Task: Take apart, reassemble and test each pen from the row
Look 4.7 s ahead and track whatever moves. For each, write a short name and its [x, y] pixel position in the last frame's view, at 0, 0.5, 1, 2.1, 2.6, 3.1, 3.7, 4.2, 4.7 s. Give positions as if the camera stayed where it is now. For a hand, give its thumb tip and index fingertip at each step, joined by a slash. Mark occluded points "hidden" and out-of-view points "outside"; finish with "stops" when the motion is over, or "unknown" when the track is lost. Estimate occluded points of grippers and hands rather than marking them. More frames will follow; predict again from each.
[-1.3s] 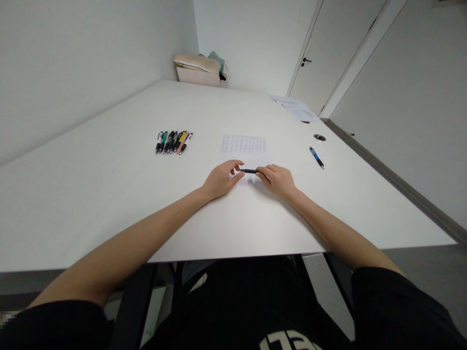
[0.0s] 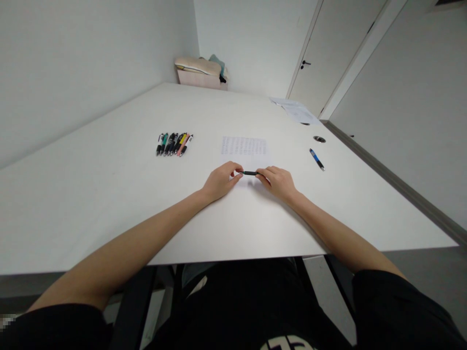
green pen barrel: [257, 173] [257, 173] [258, 173] [262, 172] [270, 171] [275, 169] [283, 161] [262, 172] [260, 183]
black pen grip: [250, 173] [250, 173] [250, 173] [255, 172] [263, 170] [268, 168] [277, 159] [255, 172] [254, 186]
silver pen tip cone: [241, 172] [241, 172] [241, 172] [237, 171] [235, 171] [232, 168] [229, 165] [235, 168] [241, 176]
left hand: [241, 176]/[242, 173] [241, 175]/[242, 172] [241, 174]/[241, 173] [238, 174]/[238, 172] [235, 173]/[235, 171] [233, 170]/[232, 170] [228, 166]/[228, 167] [236, 170]/[235, 170] [243, 178]/[242, 177]
right hand: [257, 176]/[256, 173] [257, 176]/[257, 173] [257, 176]/[258, 173] [261, 176]/[261, 172] [270, 173]/[269, 171] [274, 172]/[273, 170] [283, 165]/[281, 162] [265, 173]/[261, 170] [254, 179]/[253, 175]

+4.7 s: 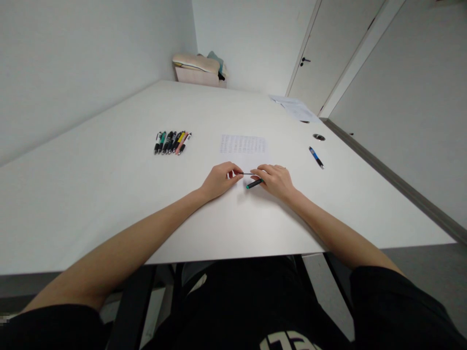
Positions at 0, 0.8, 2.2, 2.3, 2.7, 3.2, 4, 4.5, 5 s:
green pen barrel: [259, 182] [261, 181] [264, 178] [264, 178] [260, 185] [258, 186] [273, 181] [272, 181] [278, 178]
black pen grip: [253, 185] [255, 183] [259, 180] [258, 180] [253, 187] [251, 190] [268, 184] [268, 184] [274, 179]
silver pen tip cone: [240, 174] [239, 172] [220, 183] [220, 183] hidden hidden hidden hidden hidden
small metal spring: hidden hidden hidden hidden [245, 176] hidden hidden hidden [231, 178]
left hand: [242, 176]/[241, 175] [239, 174]/[240, 173] [214, 187]/[222, 187] [216, 187]/[222, 186] [236, 177]/[237, 173] [240, 179]/[241, 180] [234, 175]/[236, 175] [233, 177]/[235, 177] [228, 180]/[227, 179]
right hand: [252, 177]/[252, 173] [257, 176]/[256, 175] [262, 176]/[260, 176] [262, 176]/[259, 175] [255, 179]/[253, 178] [250, 182]/[249, 178] [263, 177]/[259, 176] [265, 177]/[260, 176] [274, 175]/[267, 174]

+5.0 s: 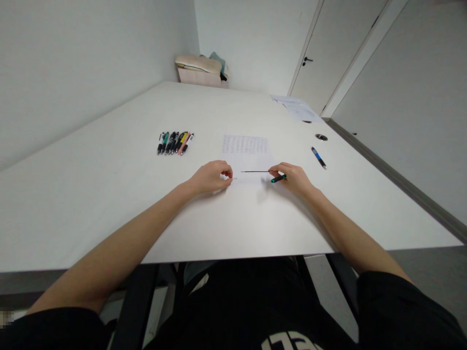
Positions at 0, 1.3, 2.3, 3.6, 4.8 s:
green pen barrel: [281, 178] [282, 176] [273, 183] [282, 163] [282, 164]
black pen grip: [277, 179] [278, 178] [269, 186] [275, 162] [274, 162]
thin ink refill: [256, 171] [257, 169] [247, 176] [253, 181] [254, 184]
left hand: [230, 180]/[229, 179] [228, 185]/[228, 186] [236, 177]/[238, 176] [242, 183]/[245, 184] [242, 184]/[245, 185]
right hand: [276, 175]/[269, 174] [278, 175]/[271, 173] [266, 180]/[261, 179] [281, 165]/[280, 163] [281, 166]/[280, 164]

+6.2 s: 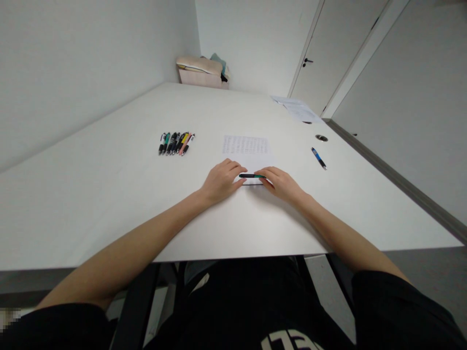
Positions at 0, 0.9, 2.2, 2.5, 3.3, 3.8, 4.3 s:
green pen barrel: [255, 176] [259, 176] [263, 174] [264, 174] [275, 166] [283, 164] [283, 164]
black pen grip: [247, 176] [246, 175] [244, 173] [243, 172] [246, 172] [280, 182] [279, 184]
left hand: [245, 179]/[246, 172] [244, 178]/[245, 174] [240, 176]/[242, 172] [240, 174]/[241, 171] [244, 175]/[245, 171] [278, 183]/[279, 182] [279, 185]/[278, 186]
right hand: [261, 179]/[254, 176] [262, 178]/[257, 176] [267, 178]/[263, 175] [268, 177]/[264, 174] [279, 170]/[275, 168] [286, 167]/[283, 165] [286, 168]/[283, 165]

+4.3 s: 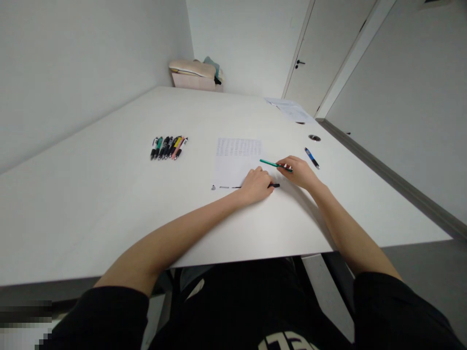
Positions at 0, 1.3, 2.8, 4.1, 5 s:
green pen barrel: [277, 165] [280, 179] [282, 181] [275, 169] [276, 166]
left hand: [273, 186]/[272, 187] [203, 170]/[203, 172] [205, 173]/[204, 175] [210, 166]/[211, 166] [272, 185]/[272, 186]
right hand: [279, 169]/[276, 166] [284, 181]/[281, 180] [285, 166]/[289, 174] [277, 171]/[274, 170] [278, 168]/[277, 167]

